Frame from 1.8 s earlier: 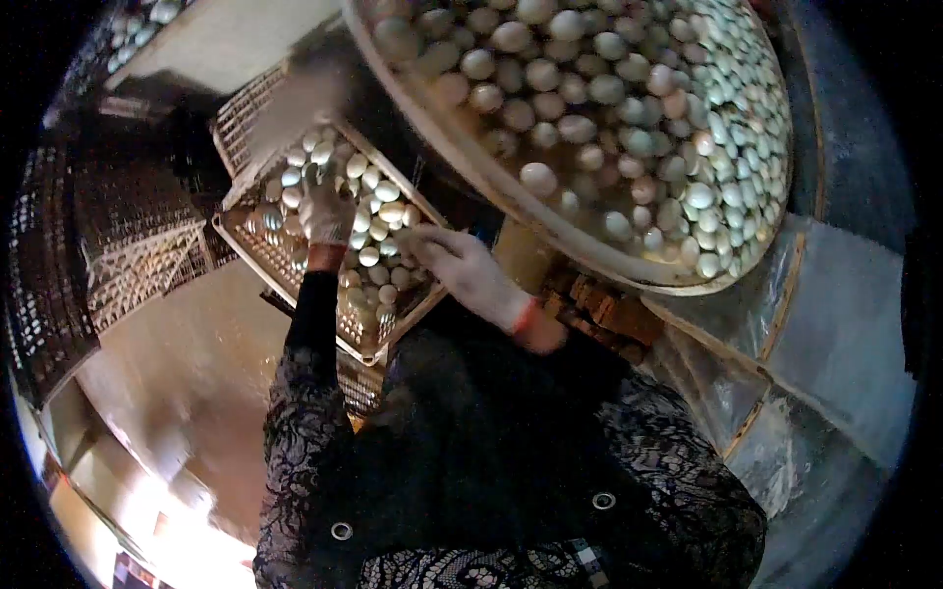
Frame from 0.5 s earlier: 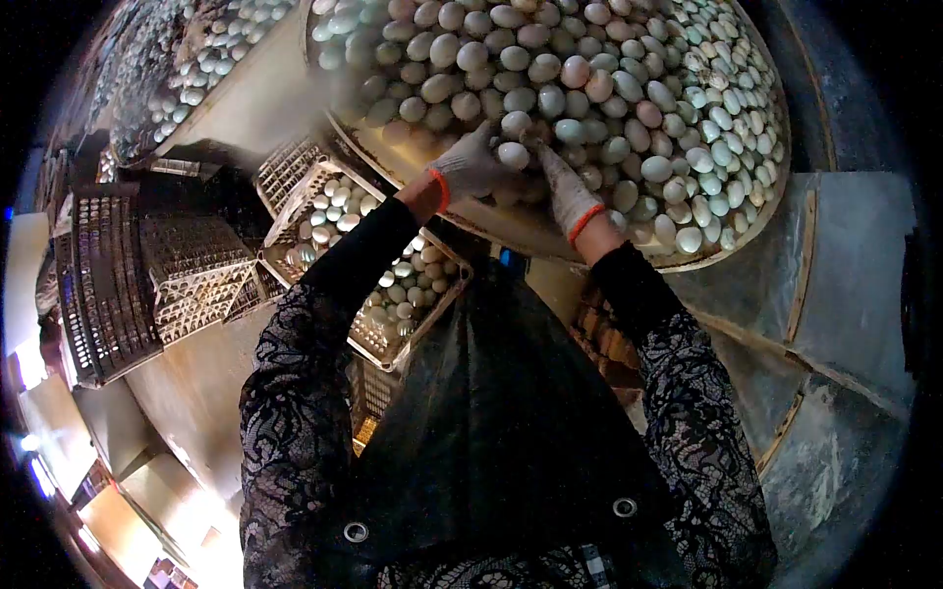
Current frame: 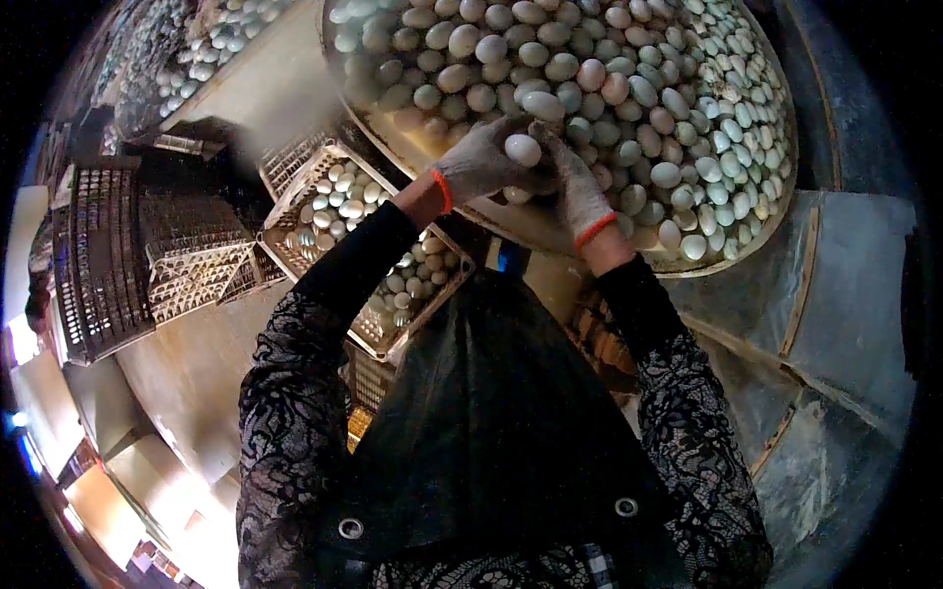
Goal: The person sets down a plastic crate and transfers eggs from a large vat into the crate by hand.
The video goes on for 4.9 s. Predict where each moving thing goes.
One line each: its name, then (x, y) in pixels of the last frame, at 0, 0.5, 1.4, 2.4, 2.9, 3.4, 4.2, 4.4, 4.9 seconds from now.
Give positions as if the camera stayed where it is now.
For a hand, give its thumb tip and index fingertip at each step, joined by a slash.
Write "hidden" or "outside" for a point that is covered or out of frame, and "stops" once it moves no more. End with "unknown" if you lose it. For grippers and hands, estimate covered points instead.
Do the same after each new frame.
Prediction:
handful of duck eggs: (525, 153) (375, 136) (334, 181) hidden hidden hidden hidden hidden hidden
handful of duck eggs: hidden hidden hidden hidden (526, 161) (534, 158) (468, 128) (345, 171) (294, 239)
left hand: (548, 178)/(541, 126) (399, 160)/(374, 89) (337, 186)/(317, 175) (481, 188)/(484, 120) (514, 189)/(523, 138) (527, 179)/(525, 118) (468, 167)/(439, 92) (354, 198)/(303, 148) (302, 241)/(276, 231)
right hand: (542, 139)/(524, 130) (402, 106)/(384, 97) (351, 192)/(346, 180) (581, 201)/(580, 181) (547, 148)/(532, 146) (550, 138)/(524, 140) (484, 100)/(474, 96) (364, 145)/(361, 145) (279, 235)/(284, 231)

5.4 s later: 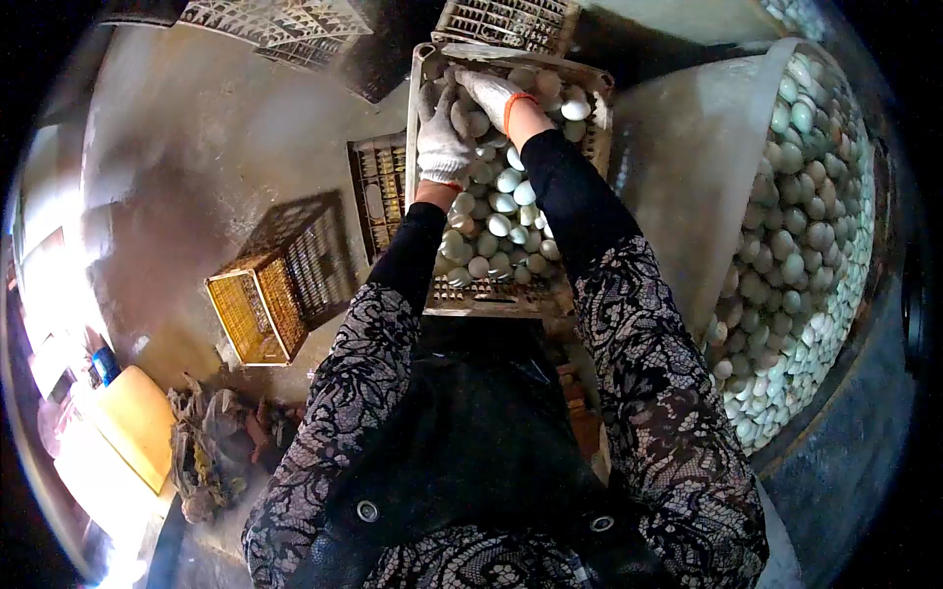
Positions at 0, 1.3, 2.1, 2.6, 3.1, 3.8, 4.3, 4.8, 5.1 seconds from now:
handful of duck eggs: hidden hidden (712, 348) (726, 363) (706, 259) (488, 157) (481, 158) hidden hidden
left hand: (463, 106)/(449, 84) (716, 350)/(743, 337) (706, 354)/(730, 322) (727, 362)/(754, 338) (700, 283)/(735, 204) (485, 161)/(473, 134) (472, 171)/(436, 147) (468, 159)/(455, 128) (466, 136)/(451, 95)
right hand: (461, 80)/(453, 73) (700, 407)/(703, 386) (740, 354)/(728, 327) (753, 369)/(744, 339) (747, 244)/(733, 205) (496, 139)/(489, 127) (502, 123)/(513, 125) (470, 84)/(482, 71) (473, 88)/(468, 59)

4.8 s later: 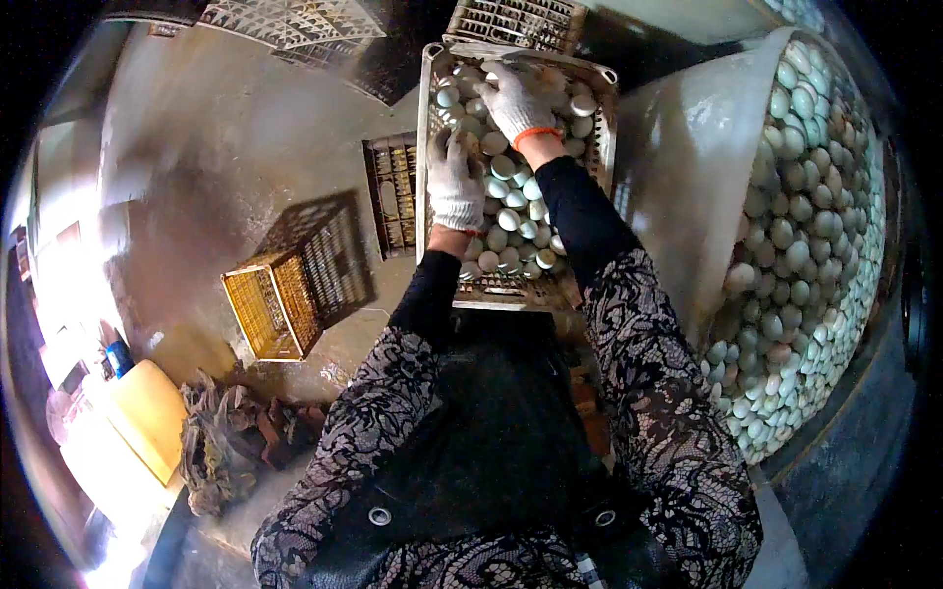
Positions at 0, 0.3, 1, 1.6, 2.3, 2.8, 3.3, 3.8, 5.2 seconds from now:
handful of duck eggs: hidden hidden hidden hidden (713, 306) (731, 322) (735, 325) (747, 336) (489, 209)
left hand: (476, 158)/(462, 127) (473, 134)/(456, 94) (470, 137)/(474, 102) (510, 115)/(512, 88) (686, 287)/(741, 277) (741, 340)/(754, 290) (767, 344)/(760, 318) (782, 371)/(779, 330) (500, 224)/(484, 182)
right hand: (474, 82)/(486, 67) (479, 85)/(472, 55) (474, 157)/(481, 128) (687, 390)/(708, 377) (723, 359)/(724, 334) (762, 355)/(748, 319) (768, 348)/(756, 311) (771, 355)/(767, 321) (498, 244)/(497, 224)

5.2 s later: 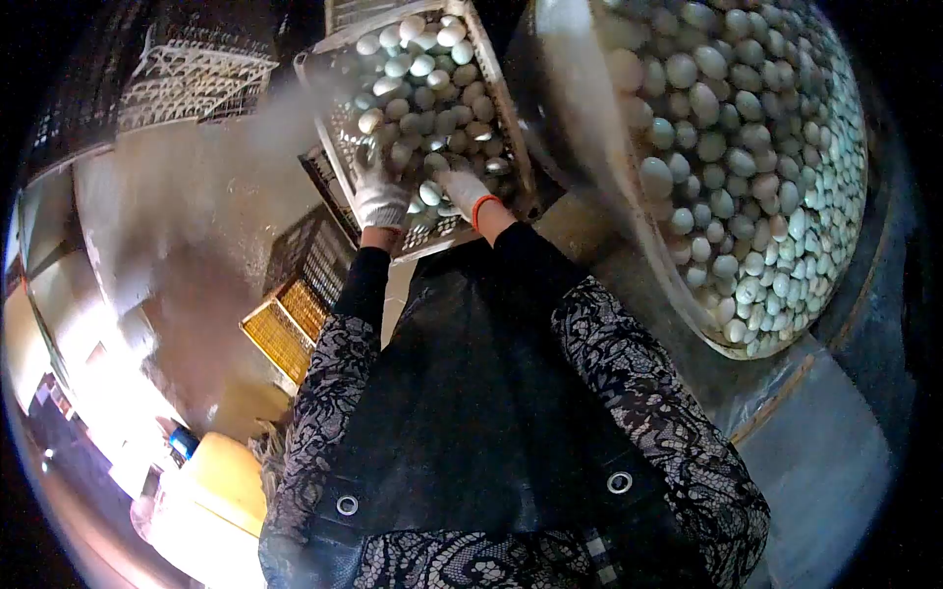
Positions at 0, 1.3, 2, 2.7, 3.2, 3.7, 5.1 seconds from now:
handful of duck eggs: hidden (683, 213) (719, 224) (707, 160) (483, 173) (478, 177) hidden
left hand: (416, 167)/(387, 137) (664, 198)/(700, 178) (733, 248)/(734, 183) (781, 215)/(753, 88) (499, 176)/(489, 131) (485, 175)/(495, 138) (705, 238)/(715, 202)
right hand: (448, 195)/(442, 177) (702, 223)/(695, 199) (761, 223)/(733, 194) (716, 138)/(713, 92) (497, 144)/(476, 141) (490, 178)/(493, 170) (750, 223)/(724, 199)

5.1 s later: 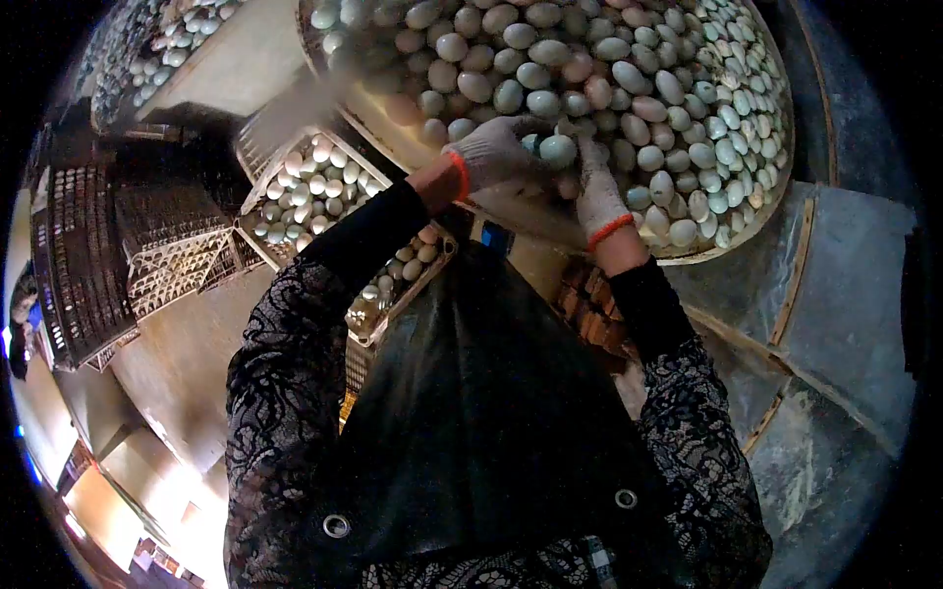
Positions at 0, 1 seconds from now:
handful of duck eggs: (557, 156) (329, 155)
left hand: (547, 176)/(548, 137) (335, 186)/(319, 126)
right hand: (582, 127)/(557, 127) (333, 127)/(337, 110)

